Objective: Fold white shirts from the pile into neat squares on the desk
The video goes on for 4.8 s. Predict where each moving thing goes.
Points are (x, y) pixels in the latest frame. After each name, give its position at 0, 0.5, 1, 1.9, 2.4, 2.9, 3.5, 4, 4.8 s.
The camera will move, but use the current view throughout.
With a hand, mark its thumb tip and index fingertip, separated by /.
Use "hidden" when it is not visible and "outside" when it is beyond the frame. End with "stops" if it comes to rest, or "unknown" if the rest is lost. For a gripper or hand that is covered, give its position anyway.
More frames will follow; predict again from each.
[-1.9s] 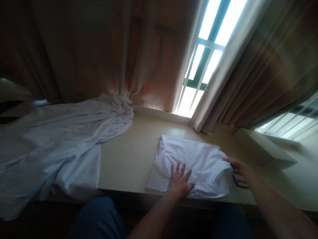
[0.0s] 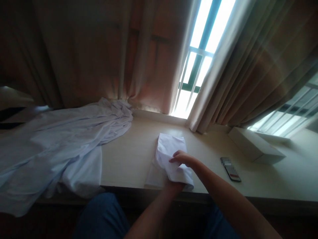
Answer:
white folded shirt: (170, 161) (172, 160) (173, 160) (175, 164) (176, 164) (176, 163) (176, 159) (176, 160) (175, 165)
left hand: (187, 179)/(188, 171) (167, 198)/(167, 197) (159, 163)/(153, 166) (159, 173)/(156, 174) (175, 164)/(173, 155) (172, 168)/(170, 158) (171, 166)/(170, 156) (173, 165)/(170, 156) (178, 172)/(176, 161)
right hand: (170, 162)/(174, 161) (161, 163)/(162, 171) (187, 187)/(192, 172) (200, 187)/(195, 178) (199, 187)/(193, 180) (198, 189)/(193, 180) (170, 168)/(174, 159) (183, 177)/(191, 167) (178, 163)/(182, 155)

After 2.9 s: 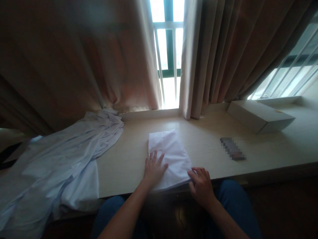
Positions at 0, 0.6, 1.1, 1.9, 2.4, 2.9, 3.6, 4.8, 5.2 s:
left hand: (166, 164)/(163, 153) (165, 162)/(163, 152) (166, 161)/(163, 152) (173, 166)/(169, 155) (175, 168)/(169, 155) stops
right hand: (193, 179)/(187, 171) (162, 165)/(167, 154) (178, 171)/(186, 158) (172, 157)/(176, 147) (170, 143)/(176, 135) (177, 133)/(179, 129) (181, 129)/(180, 130) (167, 140)/(174, 134) (166, 141)/(173, 134)

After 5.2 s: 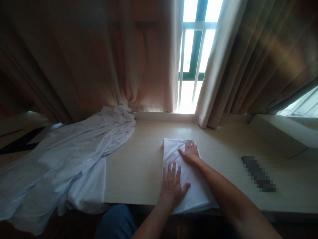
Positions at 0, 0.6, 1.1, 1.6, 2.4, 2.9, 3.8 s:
left hand: (189, 184)/(181, 166) (188, 184)/(180, 166) (189, 184)/(181, 167) (189, 184)/(181, 166) (169, 142)/(163, 139) (169, 139)/(167, 140) (180, 153)/(173, 144)
right hand: (180, 149)/(187, 142) (192, 178)/(198, 167) (194, 181)/(200, 170) (186, 153)/(192, 146) (188, 154)/(188, 153) stops

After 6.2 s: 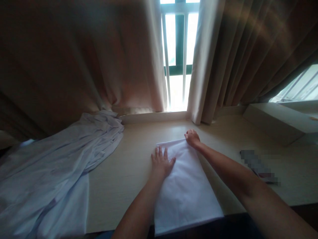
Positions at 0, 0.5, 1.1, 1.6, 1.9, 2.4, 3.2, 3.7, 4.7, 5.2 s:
left hand: (175, 158)/(166, 148) (175, 155)/(167, 146) (173, 151)/(163, 144) (172, 151)/(162, 144) (168, 153)/(163, 144) (169, 151)/(162, 144) (170, 151)/(163, 144) (171, 156)/(167, 148) (176, 191)/(169, 172) (177, 191)/(169, 172)
right hand: (187, 137)/(187, 134) (178, 149)/(185, 142) (177, 149)/(186, 141) (178, 148)/(186, 141) (162, 149)/(162, 144) (182, 146)/(186, 139) (173, 156)/(177, 147) (173, 156)/(176, 147) (170, 173)/(170, 163) (186, 200)/(185, 183)

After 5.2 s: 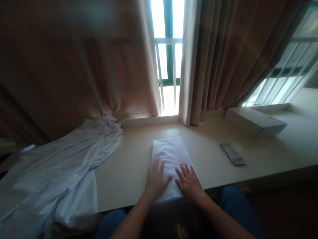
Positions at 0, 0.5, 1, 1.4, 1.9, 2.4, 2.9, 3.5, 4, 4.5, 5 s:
white folded shirt: (172, 166) (173, 165) (173, 166) (173, 167) (172, 166) (172, 172) (169, 172) (171, 169) (172, 172) (174, 180) (174, 180)
left hand: (170, 176)/(163, 162) (175, 186)/(172, 171) (177, 191)/(172, 171) (178, 191)/(172, 171) (178, 193)/(171, 171) (177, 145)/(175, 140) (161, 148)/(158, 143) (161, 147)/(157, 142) (161, 214)/(168, 188) (145, 214)/(162, 197) (151, 202)/(157, 194)
right hand: (176, 179)/(176, 168) (177, 181)/(177, 169) (175, 171)/(180, 160) (173, 153)/(179, 145) (171, 144)/(178, 138) (174, 145)/(177, 138) (172, 143)/(177, 138) (190, 188)/(189, 173) (202, 193)/(192, 187) (207, 200)/(195, 193) (200, 196)/(193, 191)

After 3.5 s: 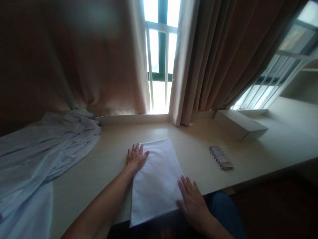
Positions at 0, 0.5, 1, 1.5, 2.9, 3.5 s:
white folded shirt: (157, 178) (157, 183) (160, 193) (159, 194) (158, 167) (161, 175)
left hand: (147, 151)/(142, 145) (141, 237)/(151, 204) outside/(143, 216) (128, 227)/(137, 215) (148, 159)/(148, 150) (143, 219)/(134, 210)
right hand: (178, 201)/(178, 182) (190, 207)/(180, 200) (197, 214)/(183, 208) (189, 212)/(181, 207) (168, 157)/(167, 146) (176, 213)/(171, 187)

